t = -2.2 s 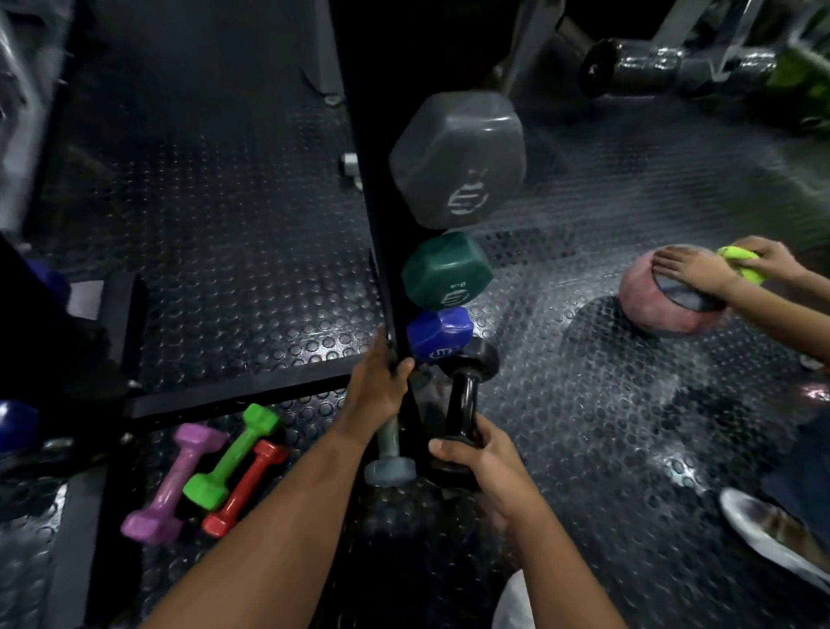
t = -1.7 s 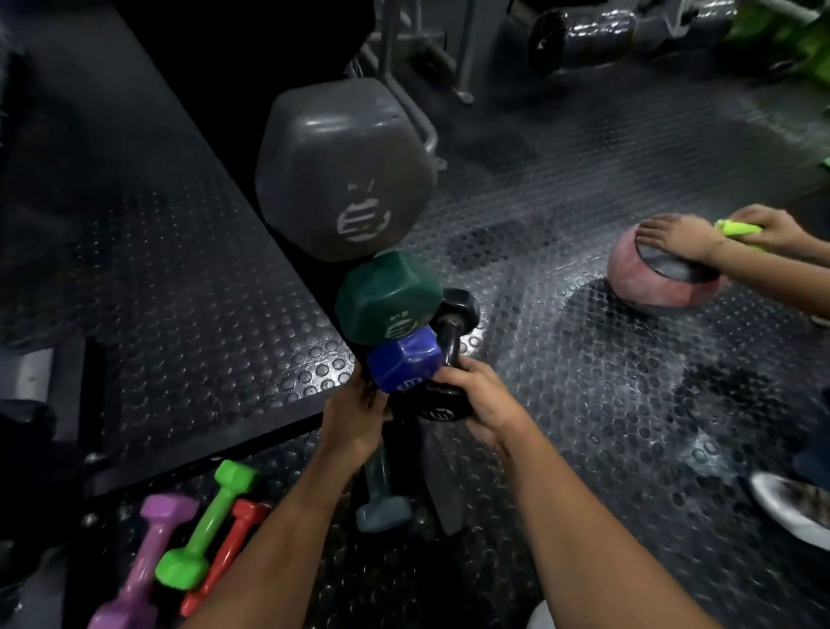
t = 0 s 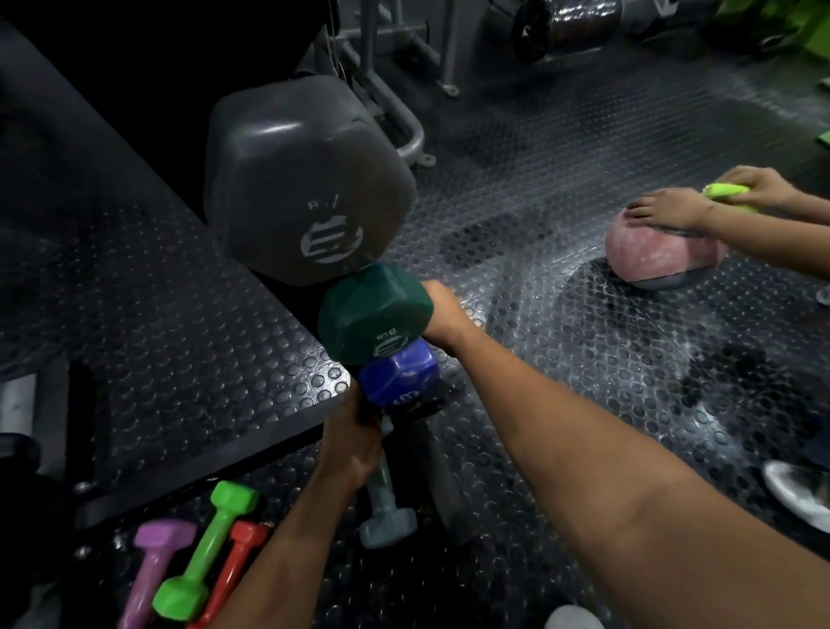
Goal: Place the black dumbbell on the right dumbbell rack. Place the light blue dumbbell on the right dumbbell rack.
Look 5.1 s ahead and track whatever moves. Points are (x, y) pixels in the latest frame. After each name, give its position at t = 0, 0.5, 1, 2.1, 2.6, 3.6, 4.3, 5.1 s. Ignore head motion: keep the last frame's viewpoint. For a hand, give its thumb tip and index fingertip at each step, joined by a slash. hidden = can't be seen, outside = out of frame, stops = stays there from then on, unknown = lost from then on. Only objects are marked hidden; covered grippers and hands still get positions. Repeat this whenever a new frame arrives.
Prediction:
light blue dumbbell: (381, 493) (381, 493) (381, 493) (368, 471) (345, 583) outside hidden hidden

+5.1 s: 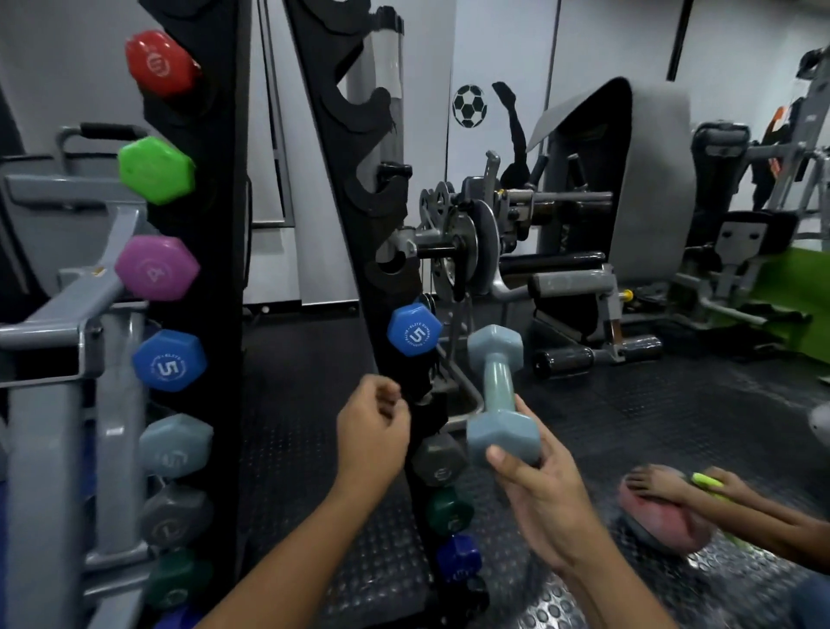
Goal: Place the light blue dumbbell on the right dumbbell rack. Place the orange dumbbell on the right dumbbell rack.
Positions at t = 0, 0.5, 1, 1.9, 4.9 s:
light blue dumbbell: (499, 390) (443, 366) (432, 391) (424, 385) (424, 385)
left hand: (406, 401)/(402, 389) (406, 419)/(379, 347) (403, 425)/(380, 352) (421, 438)/(395, 421) (429, 404)/(411, 426)
right hand: (488, 452)/(502, 395) (430, 396)/(436, 370) (428, 394)/(423, 381) (459, 348)/(447, 346) (427, 402)/(415, 394)

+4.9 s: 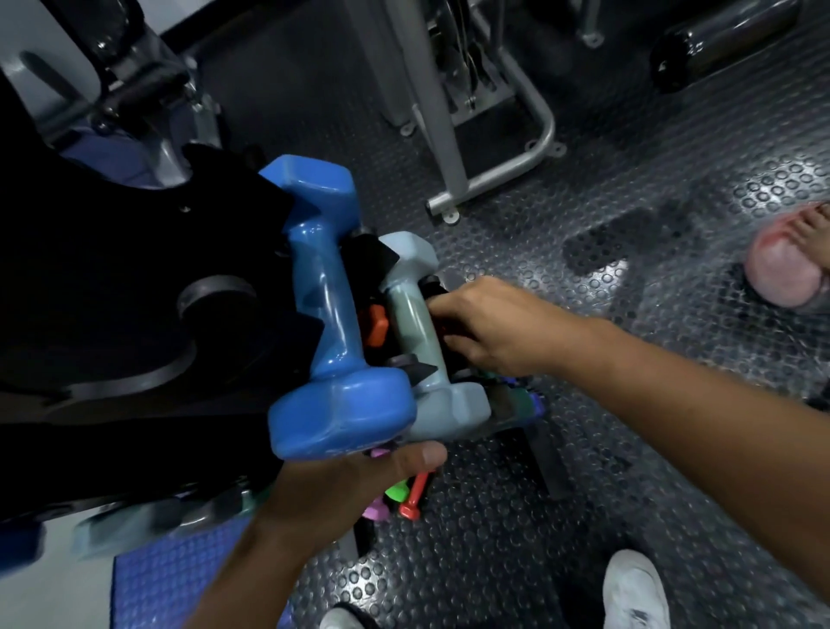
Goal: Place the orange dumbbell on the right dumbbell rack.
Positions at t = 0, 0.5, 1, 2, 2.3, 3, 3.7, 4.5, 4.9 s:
orange dumbbell: (377, 326) (384, 326) (564, 307) (554, 442) hidden hidden hidden hidden hidden
left hand: (436, 451)/(422, 415) (467, 457)/(436, 406) (490, 438)/(455, 424) (554, 559)/(467, 410) unknown
right hand: (444, 344)/(422, 330) (444, 348)/(437, 338) (584, 332)/(560, 321) (600, 442)/(577, 305) unknown

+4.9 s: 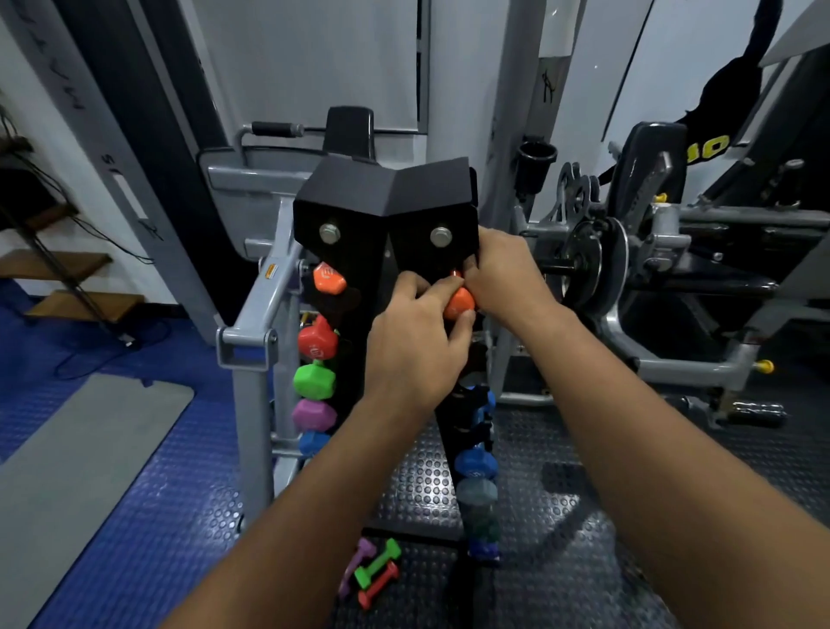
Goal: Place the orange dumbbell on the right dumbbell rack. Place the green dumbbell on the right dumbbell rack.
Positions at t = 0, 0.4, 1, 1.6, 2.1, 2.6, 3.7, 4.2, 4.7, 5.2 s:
bright green dumbbell: (377, 563) (377, 563) (377, 563) (377, 563) (377, 563) (374, 563) (380, 563) (395, 537) (432, 524) (464, 507)
left hand: (475, 307)/(462, 270) (467, 359)/(441, 336) (429, 475)/(414, 446) (368, 571)/(363, 554) (371, 573)/(363, 557) (374, 578)/(363, 565) (368, 562)/(373, 549) (382, 522)/(368, 487) (418, 476)/(418, 460) (459, 443)/(447, 426)
right hand: (470, 253)/(458, 258) (474, 263)/(470, 260) (441, 449)/(449, 441) (396, 571)/(398, 568) (386, 566)/(390, 567) (390, 557)/(391, 544) (400, 559)/(406, 541) (414, 535)/(432, 511) (451, 566)/(451, 526) (450, 560)/(469, 531)

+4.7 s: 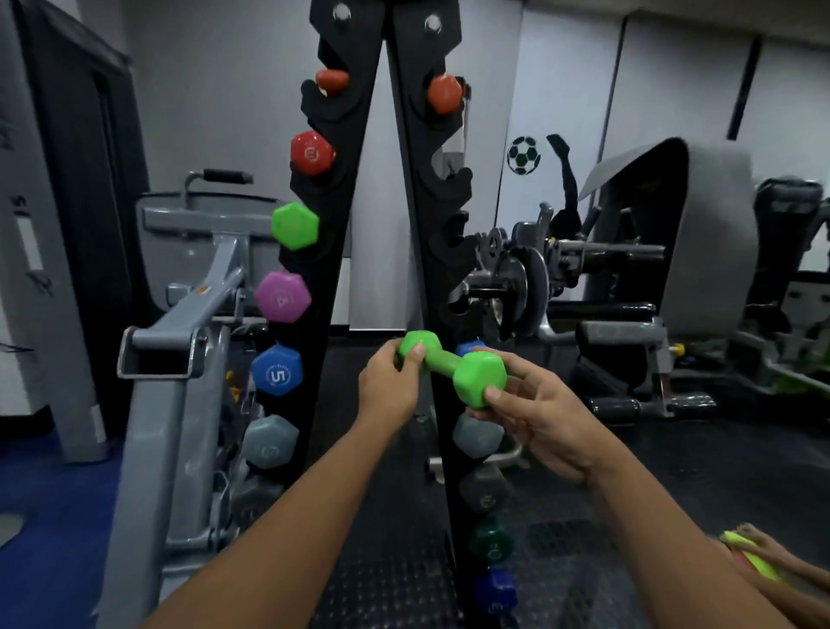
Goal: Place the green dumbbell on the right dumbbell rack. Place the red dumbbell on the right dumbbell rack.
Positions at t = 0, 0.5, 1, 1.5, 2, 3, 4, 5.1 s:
bright green dumbbell: (451, 364) (490, 286) (474, 224) (464, 232) stops
red dumbbell: outside outside outside outside outside outside outside (363, 544)
left hand: (418, 345)/(413, 344) (465, 256)/(447, 257) (458, 282)/(429, 252) (459, 282)/(429, 252) (449, 272)/(416, 255) (345, 501)/(341, 494) outside (340, 559)/(338, 540)
right hand: (486, 401)/(474, 363) (493, 322)/(504, 293) (463, 235)/(479, 219) (462, 240)/(461, 227) (461, 240)/(477, 209) (342, 470)/(349, 442) outside (385, 551)/(385, 509)

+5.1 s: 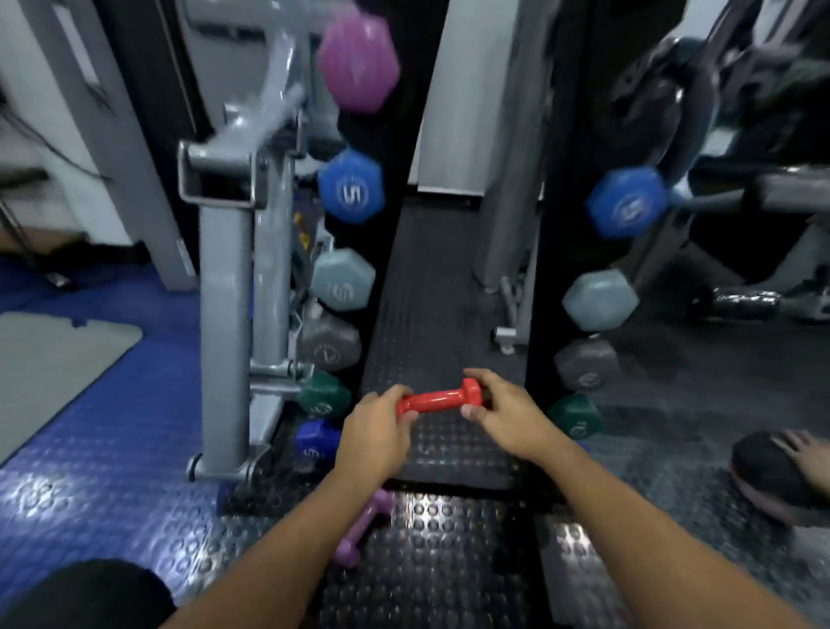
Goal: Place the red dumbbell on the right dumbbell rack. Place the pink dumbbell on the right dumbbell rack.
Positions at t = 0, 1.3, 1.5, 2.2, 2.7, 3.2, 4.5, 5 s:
red dumbbell: (436, 399) hidden outside outside outside outside hidden hidden
left hand: (416, 411)/(413, 393) outside outside outside outside outside (380, 539)/(358, 531) (364, 531)/(335, 527)
right hand: (462, 411)/(464, 371) outside outside outside outside outside (412, 500)/(410, 479) (380, 508)/(378, 494)

